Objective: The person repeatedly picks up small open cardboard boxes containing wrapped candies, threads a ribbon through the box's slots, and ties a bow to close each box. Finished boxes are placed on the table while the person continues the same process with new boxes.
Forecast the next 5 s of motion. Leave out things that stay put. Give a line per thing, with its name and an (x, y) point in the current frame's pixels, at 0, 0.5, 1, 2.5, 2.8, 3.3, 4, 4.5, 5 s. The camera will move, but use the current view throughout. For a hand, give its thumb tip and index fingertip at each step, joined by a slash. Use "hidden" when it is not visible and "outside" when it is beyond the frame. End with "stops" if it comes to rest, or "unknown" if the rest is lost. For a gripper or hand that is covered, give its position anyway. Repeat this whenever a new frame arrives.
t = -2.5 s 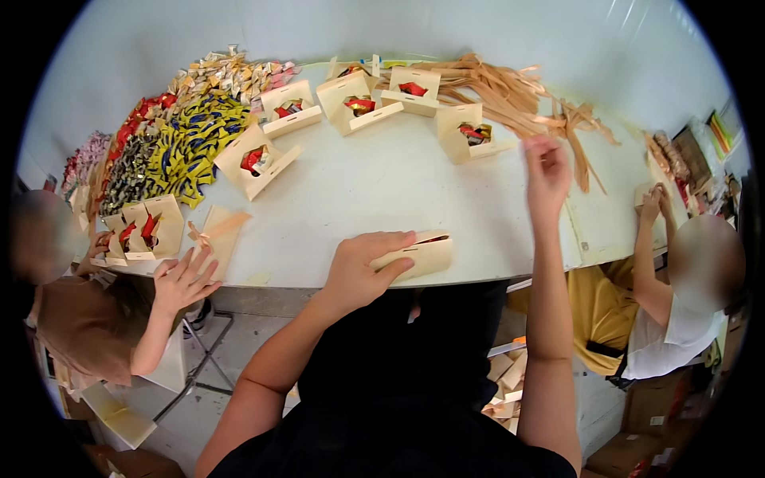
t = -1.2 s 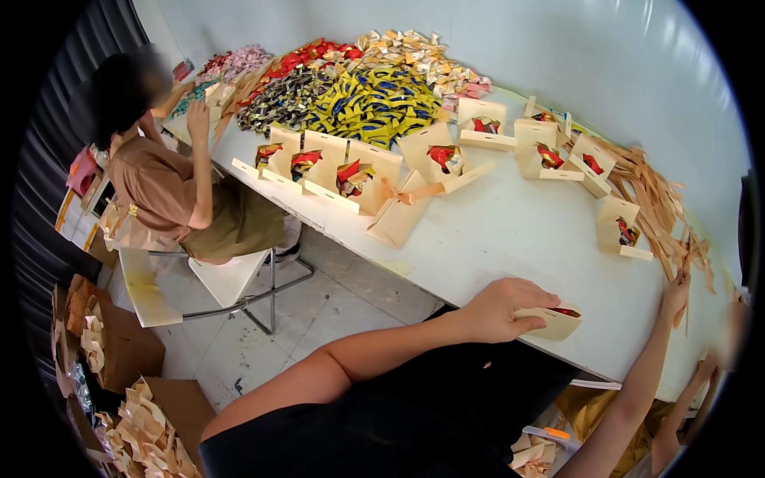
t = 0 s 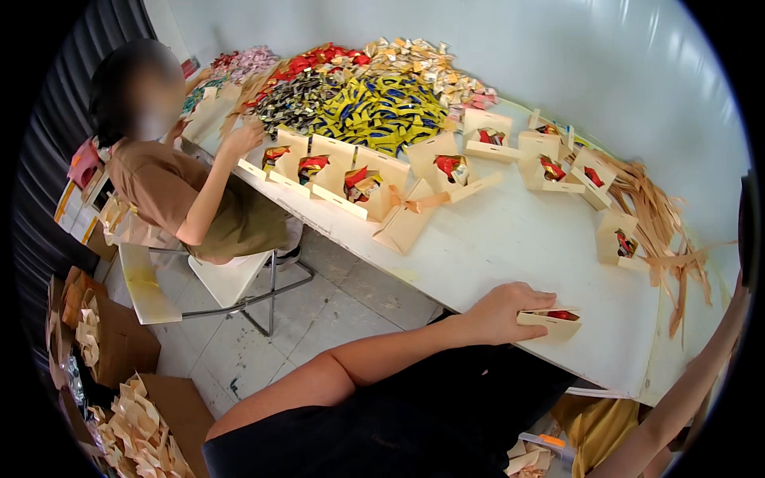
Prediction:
cream cardboard candy box: (551, 323) (551, 325) (519, 289) (531, 295) (536, 293) (535, 304) (542, 311) (542, 303) (535, 303)
peach satin ribbon: hidden (697, 275) (589, 313) (528, 284) (534, 277) (568, 282) (573, 274) (569, 249) (555, 279)
peach satin ribbon: hidden hidden hidden (645, 305) (645, 305) (645, 264) (640, 207) (618, 209) (596, 211)
left hand: (539, 332)/(552, 302) (536, 328)/(546, 303) (515, 296)/(515, 274) (475, 249)/(464, 252) (532, 273)/(523, 285) (559, 264)/(558, 275) (574, 278)/(565, 293) (567, 255)/(566, 281) (561, 251)/(563, 274)

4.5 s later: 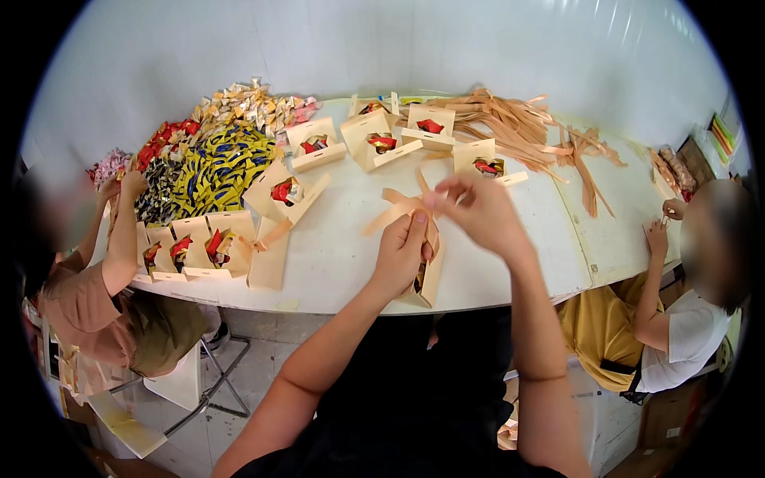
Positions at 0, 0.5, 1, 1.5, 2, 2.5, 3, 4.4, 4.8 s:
cream cardboard candy box: (424, 265) (418, 269) (433, 269) (428, 272) (421, 266) (425, 269) (422, 268) (425, 284) (427, 281)
peach satin ribbon: (422, 206) (423, 239) (431, 240) (430, 244) (424, 255) (425, 262) (422, 265) (426, 269) (432, 272)
peach satin ribbon: (458, 143) (436, 156) stops
left hand: (424, 212)/(438, 233) (417, 211)/(431, 229) (430, 244)/(434, 241) (394, 240)/(418, 246) (368, 246)/(371, 271) (417, 279)/(411, 274) (412, 276)/(417, 271) (418, 263)/(411, 244) (424, 269)/(430, 265)
right hand: (428, 196)/(443, 195) (437, 266)/(435, 260) (434, 245)/(443, 254) (460, 227)/(444, 235) (509, 241)/(498, 240) (446, 259)/(440, 243) (431, 261)/(435, 260) (430, 278)/(432, 267) (426, 271)/(433, 268)

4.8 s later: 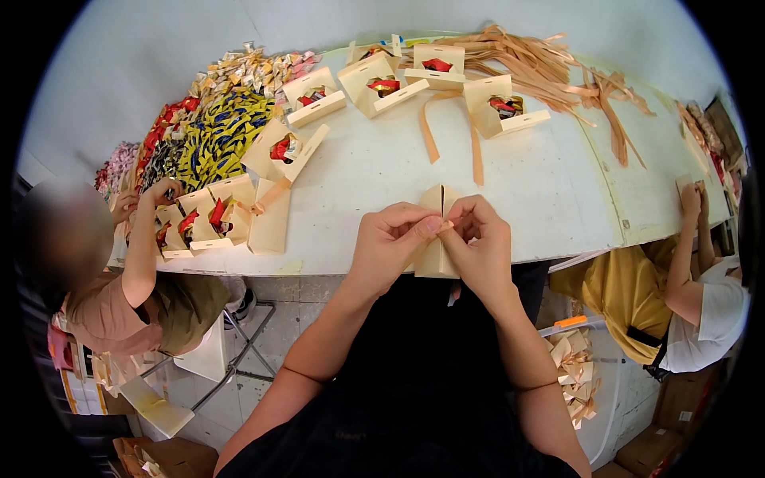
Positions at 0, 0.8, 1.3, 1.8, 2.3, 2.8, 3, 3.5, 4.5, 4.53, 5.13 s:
cream cardboard candy box: (283, 149) (278, 149) (343, 174) (403, 224) (408, 225) (422, 240) (452, 253) (463, 265) (441, 249) (436, 249) (401, 229)
cream candy box with bow: (269, 215) (269, 215) (269, 215) (266, 231) (281, 177) hidden hidden hidden hidden hidden hidden
peach satin ribbon: (443, 97) (443, 97) (443, 97) (443, 97) (443, 97) (443, 97) (443, 97) (443, 97) (443, 97) (443, 97) (441, 121)
left hand: (434, 221)/(441, 217) (326, 158)/(313, 151) (374, 208)/(378, 203) (429, 283)/(428, 263) (425, 288)/(427, 274) (435, 301)/(432, 295) (443, 310)/(442, 307) (457, 253)/(451, 246) (441, 253)/(442, 231) (438, 255)/(440, 235) (402, 238)/(394, 221)
right hand: (437, 224)/(445, 219) (669, 391)/(684, 355) (616, 355)/(615, 331) (272, 212)/(253, 212) (329, 151)/(312, 145) (601, 384)/(614, 343) (517, 236)/(521, 220) (456, 238)/(455, 238) (459, 230)/(453, 215) (457, 227)/(449, 213) (433, 140)/(431, 139)

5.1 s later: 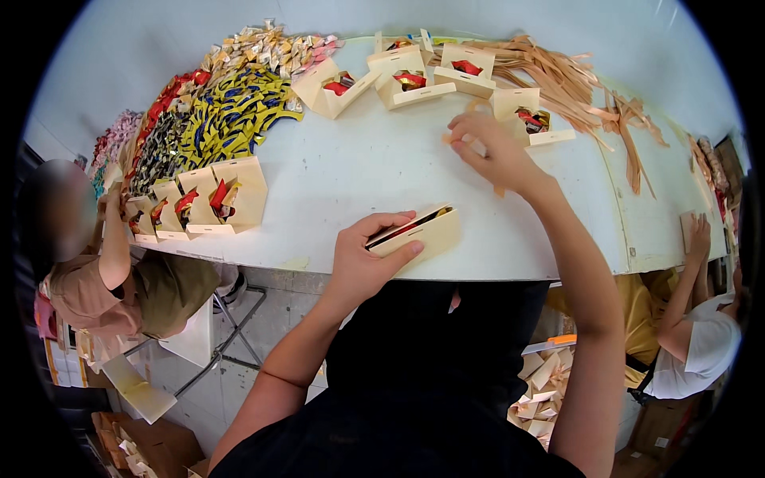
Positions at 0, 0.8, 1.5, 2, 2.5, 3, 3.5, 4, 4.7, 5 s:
cream cardboard candy box: (418, 234) (418, 230) (453, 240) (462, 233) (458, 235) (471, 251) (470, 250) (469, 252) (471, 232) (474, 235)
peach satin ribbon: (469, 125) (471, 206) (491, 211) (465, 227) (461, 211) (485, 199) (485, 204) (481, 222) (485, 238) (475, 227)
left hand: (417, 243)/(409, 224) (416, 240)/(406, 228) (433, 220)/(432, 219) (386, 227)/(381, 252) (451, 183)/(463, 195) (484, 205)/(496, 212) (488, 211)/(496, 230) (488, 214)/(492, 228) (491, 233)/(500, 222) (478, 222)/(481, 210)
right hand: (458, 145)/(455, 142) (428, 232)/(429, 244) (440, 233)/(465, 246) (457, 228)/(478, 249) (449, 226)/(470, 242) (482, 169)/(490, 204) (502, 183)/(490, 196) (504, 249)/(503, 233) (480, 229)/(483, 221) (473, 222)/(481, 228)

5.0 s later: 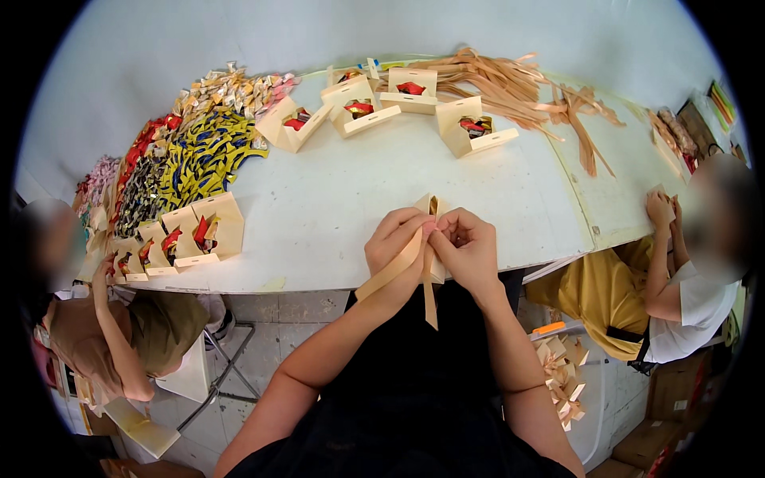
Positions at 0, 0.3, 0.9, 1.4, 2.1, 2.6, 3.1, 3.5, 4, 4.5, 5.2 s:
cream cardboard candy box: (430, 239) (428, 239) (434, 246) (429, 251) (432, 245) (416, 247) (416, 250) (417, 246) (419, 245) (423, 254) (417, 256)
peach satin ribbon: (428, 231) (429, 229) (434, 222) (430, 232) (429, 228) (420, 234) (420, 241) (426, 235) (432, 235) (440, 241) (429, 242)
left hand: (430, 226)/(431, 215) (427, 221)/(429, 213) (409, 226)/(421, 203) (410, 221)/(431, 220) (374, 220)/(380, 248) (386, 240)/(381, 231) (391, 281)/(390, 280) (415, 234)/(423, 227) (430, 244)/(426, 230) (429, 241)/(426, 226) (422, 238)/(427, 239)
right hand: (429, 228)/(437, 232) (432, 232)/(441, 238) (437, 219)/(436, 228) (434, 229)/(433, 229) (482, 222)/(500, 239) (435, 245)/(442, 223) (440, 233)/(447, 231) (440, 233)/(444, 232) (441, 227)/(452, 239) (442, 244)/(438, 231) (433, 245)/(434, 240)

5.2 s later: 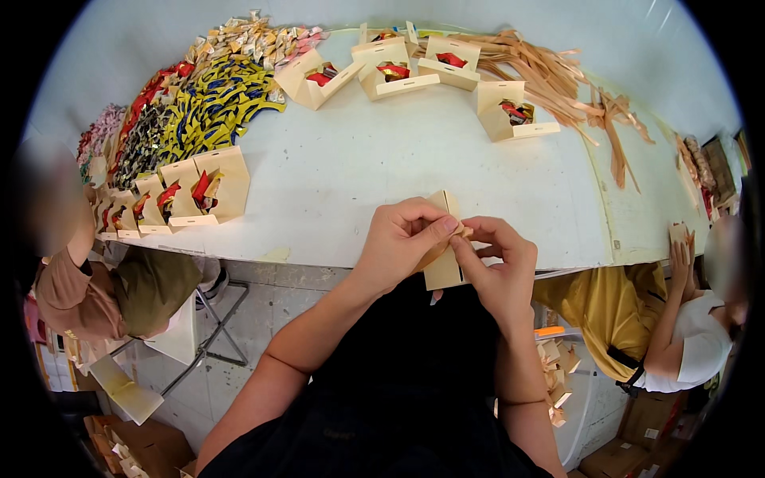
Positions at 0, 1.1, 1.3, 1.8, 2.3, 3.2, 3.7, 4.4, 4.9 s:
cream cardboard candy box: (317, 78) (324, 115) (376, 204) (439, 240) (445, 240) (454, 260) (437, 257) (445, 240) (453, 239)
cream cardboard candy box: (214, 186) (214, 186) (214, 186) (214, 186) (214, 186) (214, 186) (214, 186) (233, 174) (299, 127)
cream cardboard candy box: (173, 195) (173, 195) (173, 195) (173, 195) (173, 195) (173, 195) (173, 195) (178, 190) (238, 161)
left hand: (451, 225)/(455, 226) (325, 156)/(329, 146) (346, 257)/(355, 249) (405, 262)/(412, 257) (414, 255)/(416, 250) (424, 246)/(428, 242) (432, 258)/(431, 230) (205, 225)/(196, 201) (293, 163)/(284, 167)
right hand: (462, 234)/(463, 228) (558, 399)/(563, 365) (556, 302)/(565, 256) (447, 220)/(442, 213) (450, 237)/(453, 222) (462, 246)/(462, 232) (453, 245)/(458, 240) (462, 224)/(469, 221) (463, 227)/(467, 223)

